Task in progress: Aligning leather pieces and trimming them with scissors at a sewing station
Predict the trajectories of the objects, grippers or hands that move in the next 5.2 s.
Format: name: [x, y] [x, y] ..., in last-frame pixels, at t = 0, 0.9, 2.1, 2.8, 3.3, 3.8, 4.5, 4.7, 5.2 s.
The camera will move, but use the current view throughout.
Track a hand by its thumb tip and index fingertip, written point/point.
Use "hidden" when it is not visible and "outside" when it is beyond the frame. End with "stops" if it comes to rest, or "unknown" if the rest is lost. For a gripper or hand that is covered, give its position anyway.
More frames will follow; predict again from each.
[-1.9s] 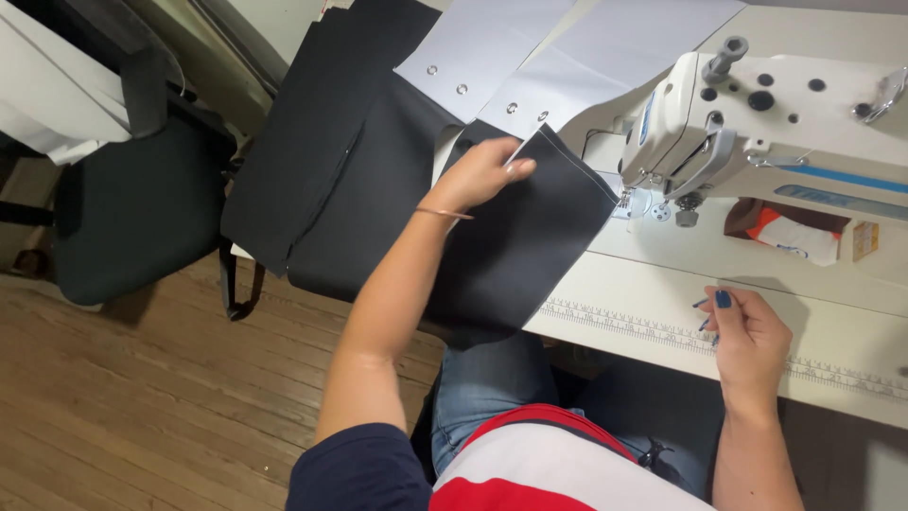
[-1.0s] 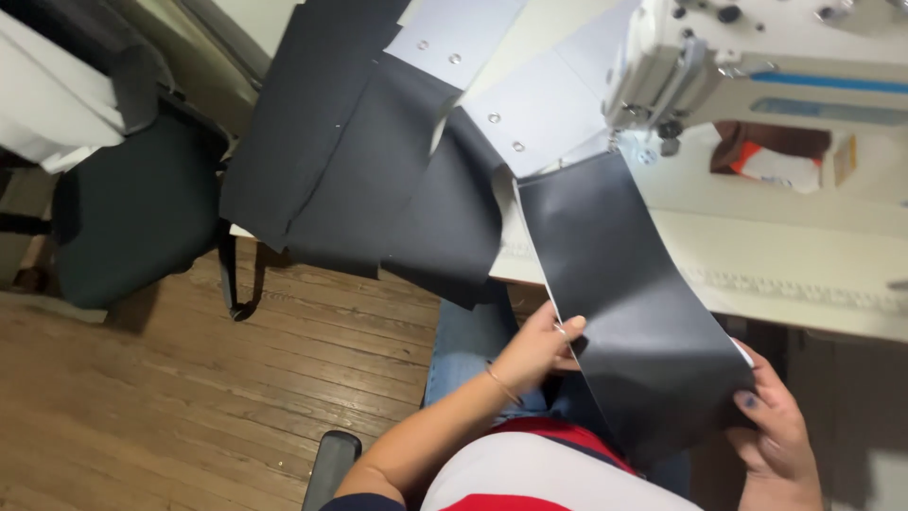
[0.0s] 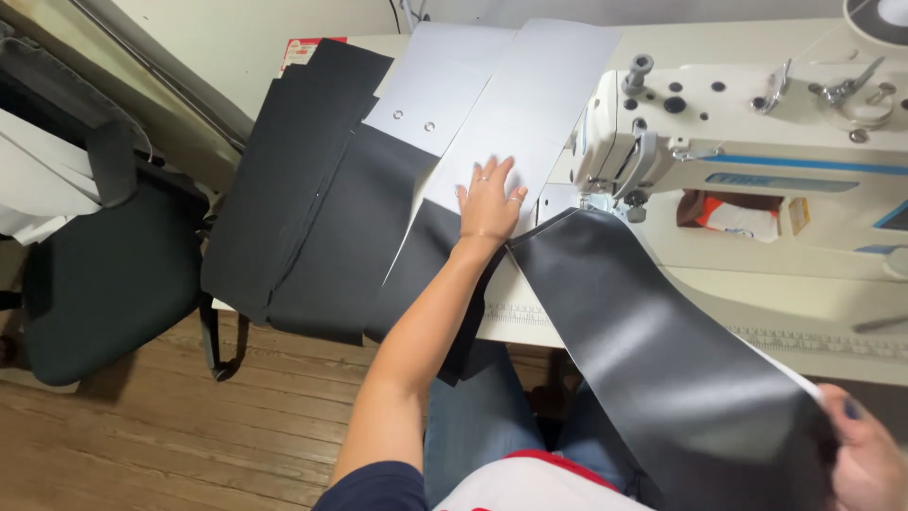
black and white leather panel with eyelets and loose thread: [660, 348] [610, 310] [566, 261] [561, 258] [564, 257] [564, 255] [572, 252] stops
black and white leather panel with eyelets: [468, 220] [508, 299] stops
left hand: [519, 190]/[510, 160] [471, 239]/[476, 229] [349, 195]/[356, 191] [529, 266]/[519, 218] [559, 216]/[549, 198] [464, 149]/[460, 171] [585, 313]/[560, 306] [588, 285]/[565, 314] [550, 260]/[566, 262]
right hand: [823, 399]/[821, 411] [844, 383]/[819, 383] [571, 309]/[568, 259] [569, 326]/[563, 258] [575, 327]/[567, 274] [574, 326]/[569, 270] [624, 252]/[619, 236] [613, 222]/[615, 207] [579, 257]/[575, 226]

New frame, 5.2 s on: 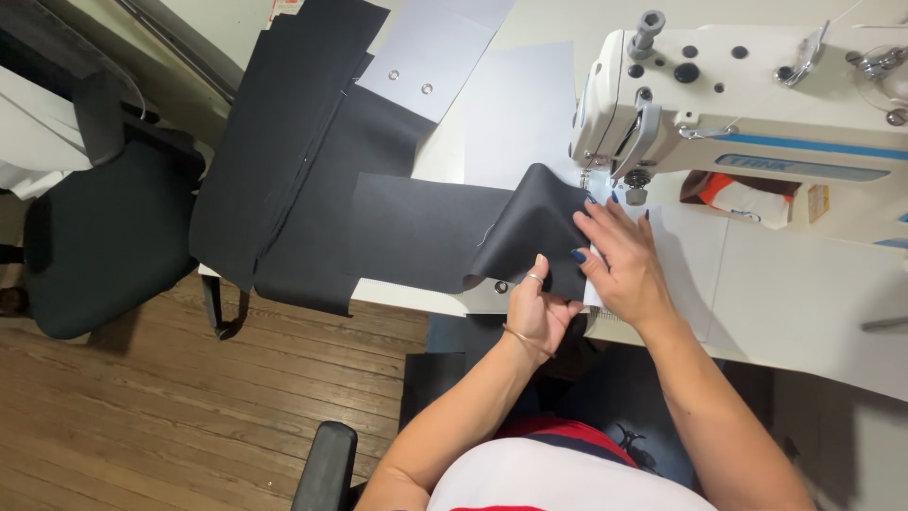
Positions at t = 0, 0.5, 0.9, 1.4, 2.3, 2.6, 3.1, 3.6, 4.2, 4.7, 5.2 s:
black and white leather panel with eyelets and loose thread: [579, 241] [573, 248] [569, 246] [568, 249] [574, 254] [575, 244] [576, 240] [573, 236] [576, 238] [576, 233] [576, 223]
left hand: [548, 250]/[565, 253] [496, 277]/[496, 320] [572, 231]/[578, 209] [570, 254]/[575, 218] [581, 265]/[583, 219] [583, 244]/[583, 203] [584, 240]/[579, 197] [581, 240]/[576, 194] [576, 248]/[564, 192] [573, 244]/[563, 187] [572, 229]/[561, 176]
right hand: [579, 249]/[577, 215] [554, 271]/[555, 231] [558, 262]/[565, 224] [589, 238]/[605, 199] [578, 275]/[596, 229] [580, 262]/[597, 213] [583, 255]/[596, 210] [579, 250]/[594, 208] [597, 244]/[614, 205] [601, 243]/[615, 201] [603, 229]/[619, 192]

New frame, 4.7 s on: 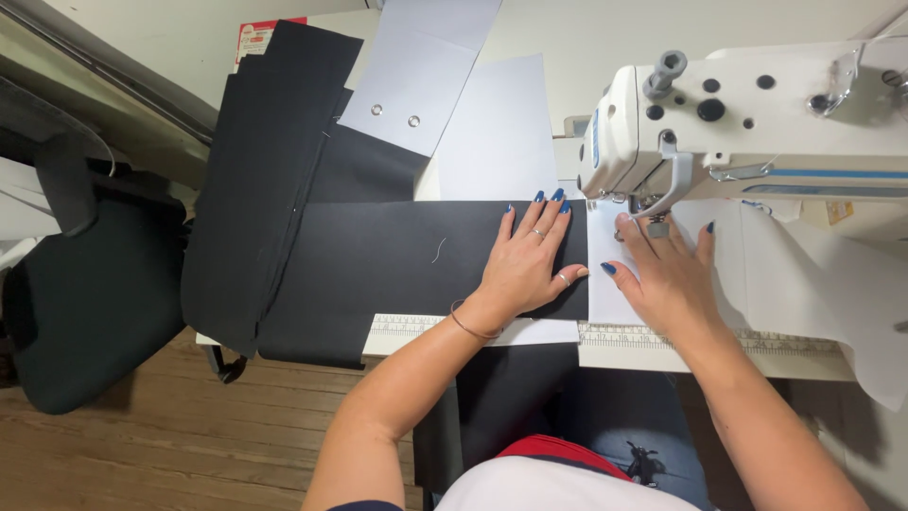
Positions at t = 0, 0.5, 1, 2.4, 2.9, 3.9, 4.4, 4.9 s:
black and white leather panel with eyelets and loose thread: [587, 260] [585, 248] [583, 234] stops
left hand: [585, 269]/[567, 210] [582, 253]/[562, 198] [581, 242]/[562, 188] [606, 287]/[630, 269] [598, 292]/[621, 281] [676, 364]/[706, 311] [579, 297]/[579, 249] [567, 294]/[581, 259]
right hand: [613, 264]/[623, 219] [612, 249]/[624, 208] [613, 243]/[629, 209] [683, 297]/[666, 289] [704, 200]/[727, 161] [760, 385]/[760, 352] [587, 296]/[593, 245] [602, 283]/[601, 243]

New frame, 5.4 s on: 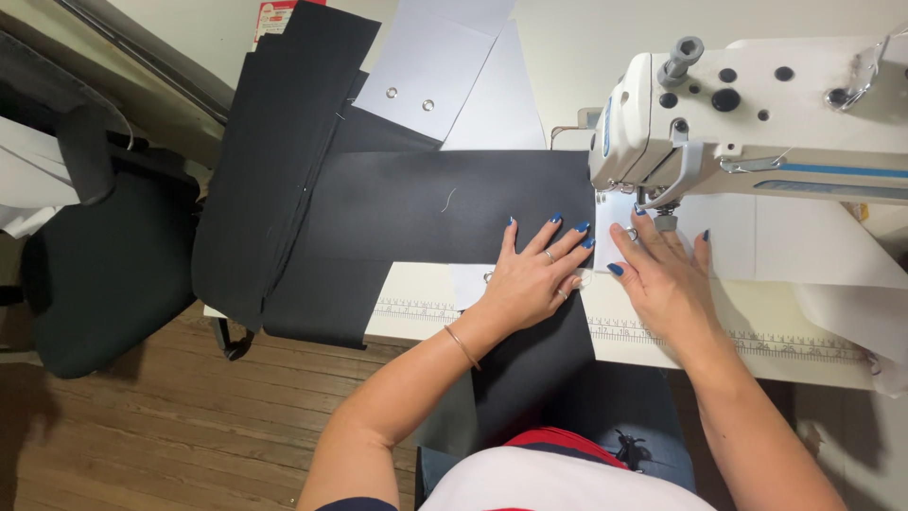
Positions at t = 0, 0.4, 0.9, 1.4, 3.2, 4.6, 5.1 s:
black and white leather panel with eyelets and loose thread: [590, 212] [587, 193] [585, 175] [586, 160] [576, 154] [566, 138] [575, 136]
left hand: [576, 279]/[593, 244] [577, 259]/[588, 230] [578, 242]/[587, 213] [575, 224]/[584, 194] [569, 215]/[574, 188] [582, 111]/[579, 85] [560, 94]/[567, 87]
right hand: [617, 264]/[615, 227] [626, 242]/[619, 214] [647, 218]/[655, 217] [685, 228]/[685, 238] unknown

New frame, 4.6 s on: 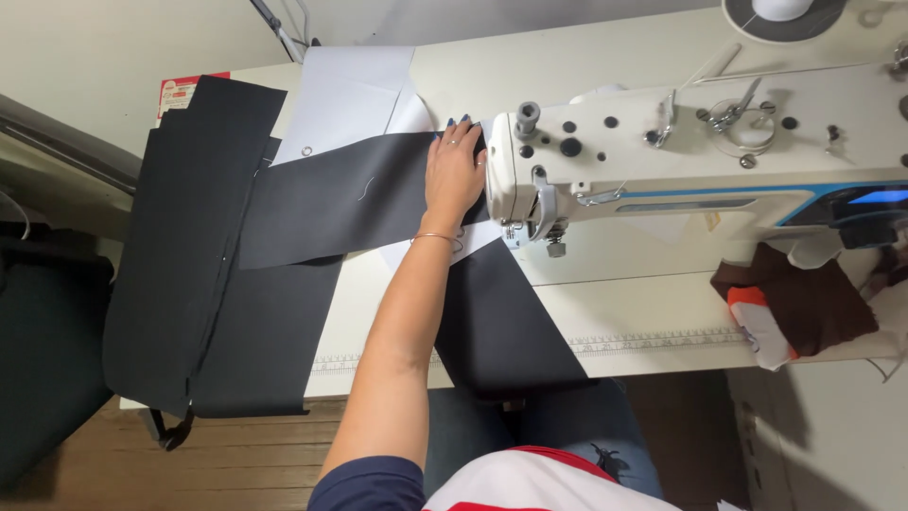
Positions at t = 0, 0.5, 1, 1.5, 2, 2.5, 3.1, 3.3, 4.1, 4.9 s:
black and white leather panel with eyelets and loose thread: [475, 177] [484, 174] [486, 168] [469, 170] [460, 211] [451, 201] [433, 216] [430, 219] [421, 231] [232, 249]
scissors with black and red handles: hidden hidden [745, 392] [621, 286] [625, 290] [605, 319] [528, 297] [528, 300] [503, 292] [586, 322]
left hand: [485, 152]/[478, 129] [463, 139]/[468, 132] [488, 134]/[474, 119] [469, 141]/[453, 142] [428, 197]/[388, 213] [404, 183]/[403, 201] [377, 201]/[368, 228] [375, 207]/[365, 234] [354, 215]/[358, 226] [207, 252]/[156, 232]

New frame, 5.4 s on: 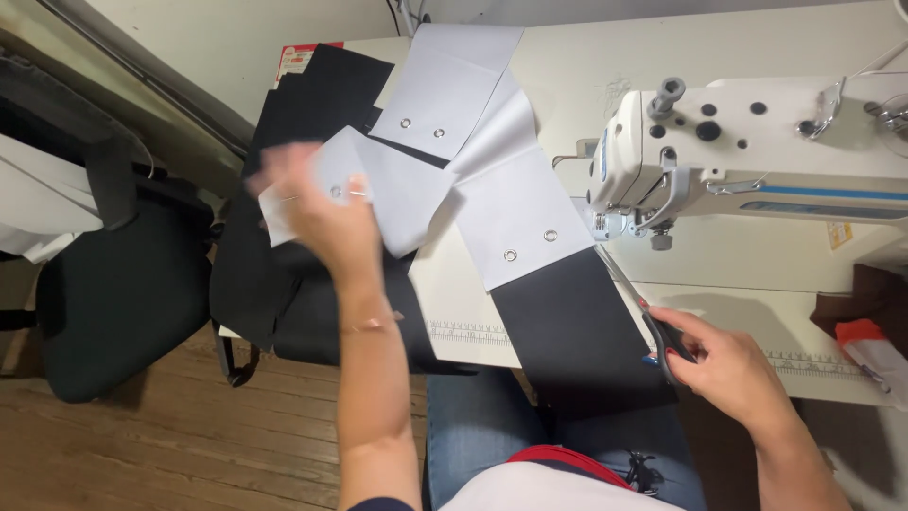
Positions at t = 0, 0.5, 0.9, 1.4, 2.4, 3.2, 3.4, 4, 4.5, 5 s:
black and white leather panel with eyelets: [542, 268] [545, 268] [539, 268] [511, 285] [508, 287] [507, 285] [508, 285] [511, 299] stops
scissors with black and red handles: [647, 312] [662, 326] [657, 322] [620, 335] [630, 330] [581, 325] [584, 324] [676, 329] [598, 353] [632, 336]
left hand: [353, 185]/[300, 148] [593, 238]/[592, 232] [582, 230]/[576, 238] [558, 229]/[574, 239] [535, 220]/[572, 227] [535, 224]/[571, 227] [530, 223]/[571, 228] [501, 212]/[528, 196] [443, 370]/[451, 376] [484, 375]/[493, 377]
right hand: [676, 361]/[651, 314] [683, 375]/[668, 323] [687, 374]/[662, 320] [633, 387]/[623, 335] [624, 379]/[636, 332] [583, 374]/[586, 327] [589, 371]/[587, 327] [658, 384]/[683, 333] [611, 395]/[606, 361] [625, 384]/[637, 341]

